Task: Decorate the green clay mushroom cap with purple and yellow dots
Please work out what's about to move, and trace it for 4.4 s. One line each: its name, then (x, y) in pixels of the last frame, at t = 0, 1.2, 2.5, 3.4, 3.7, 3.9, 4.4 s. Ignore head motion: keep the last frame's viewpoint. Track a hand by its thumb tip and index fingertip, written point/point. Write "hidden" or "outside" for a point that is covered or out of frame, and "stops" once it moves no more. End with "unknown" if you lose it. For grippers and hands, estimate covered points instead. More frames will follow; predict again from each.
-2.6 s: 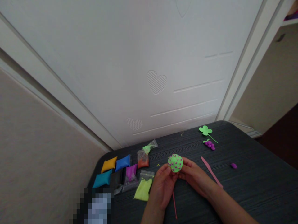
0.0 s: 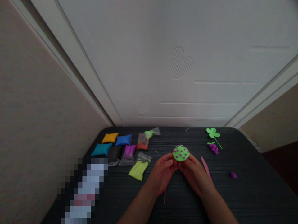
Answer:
green spotted clay mushroom: (181, 154) (173, 155) (178, 148) (176, 148) (177, 147) (179, 147) (180, 148)
left hand: (174, 160)/(179, 154) (175, 160)/(171, 152) (181, 155)/(180, 147) (177, 161)/(181, 155) (178, 162)/(181, 155) (176, 160)/(179, 154) (164, 153)/(167, 151)

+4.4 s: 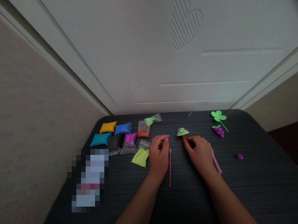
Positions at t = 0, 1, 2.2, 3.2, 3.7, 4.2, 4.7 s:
small purple clay piece: (167, 139) (164, 137) (162, 153) (169, 158) (172, 161) stops
left hand: (167, 139)/(169, 137) (163, 138)/(165, 136) (146, 157)/(141, 149) (174, 151)/(175, 150) (176, 159)/(177, 161) stops
right hand: (186, 141)/(186, 141) (187, 142)/(187, 141) (204, 178)/(203, 176) (181, 155)/(176, 152) (179, 160)/(175, 158) (180, 160)/(176, 159) (181, 160)/(178, 160)

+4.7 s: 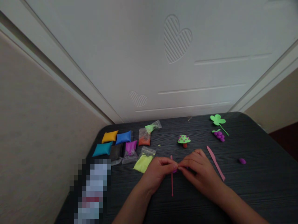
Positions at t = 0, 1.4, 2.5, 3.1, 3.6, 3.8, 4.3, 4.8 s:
small purple clay piece: (175, 169) (177, 166) (177, 166) (177, 163) (177, 165) (177, 164) (177, 164) (167, 154)
left hand: (178, 167)/(179, 169) (176, 163)/(179, 167) (178, 163)/(180, 166) (177, 162)/(179, 164) (177, 162)/(179, 164) (176, 162)/(179, 164) (176, 161)/(179, 163) (168, 155)/(170, 152)
right hand: (181, 168)/(179, 168) (182, 167)/(178, 163) (183, 165)/(177, 161) (184, 164)/(181, 165) (183, 165)/(177, 163) (183, 165)/(176, 161) (184, 165)/(177, 160) (190, 157)/(187, 155)

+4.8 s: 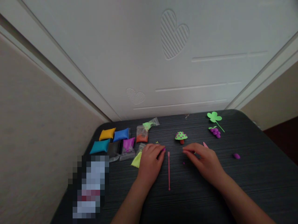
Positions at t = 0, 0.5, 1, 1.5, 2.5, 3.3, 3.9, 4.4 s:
left hand: (165, 152)/(167, 148) (166, 154)/(167, 152) (167, 154)/(170, 152) (173, 157)/(180, 161) (168, 154)/(178, 155) stops
right hand: (186, 153)/(183, 151) (184, 155)/(182, 156) (180, 159)/(178, 159) (181, 163)/(176, 157) (183, 159)/(177, 154) (182, 159)/(175, 149) (182, 160)/(180, 156) (184, 161)/(180, 156)

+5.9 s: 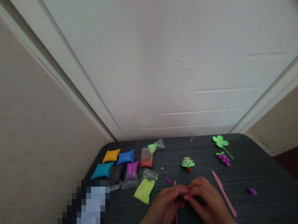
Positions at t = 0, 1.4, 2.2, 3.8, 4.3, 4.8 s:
left hand: (179, 190)/(189, 192) (187, 200)/(186, 197) (181, 190)/(189, 191) unknown
right hand: (190, 197)/(190, 199) (189, 200)/(184, 195) (190, 196)/(191, 197) unknown

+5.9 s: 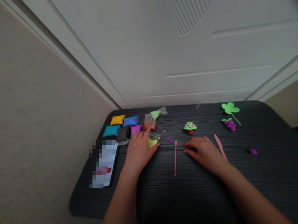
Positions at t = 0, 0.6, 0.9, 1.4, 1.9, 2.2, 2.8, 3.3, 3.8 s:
zip bag of neon yellow clay: (152, 141) (156, 139) (168, 142) (183, 112) (177, 100) (176, 102) (177, 108) (176, 112) (176, 121)
left hand: (158, 144)/(151, 128) (159, 142)/(157, 125) (169, 147)/(171, 125) (183, 126)/(191, 97) (185, 120)/(184, 120) (182, 118)/(183, 124) (175, 117)/(175, 124) (180, 121)/(174, 91) (181, 123)/(174, 107)
right hand: (186, 151)/(185, 148) (188, 148)/(185, 146) (189, 143)/(181, 137) (199, 114)/(194, 121) (193, 125)/(185, 120) (185, 121)/(182, 122) (191, 117)/(188, 117) (198, 116)/(199, 123) (196, 129)/(186, 124)

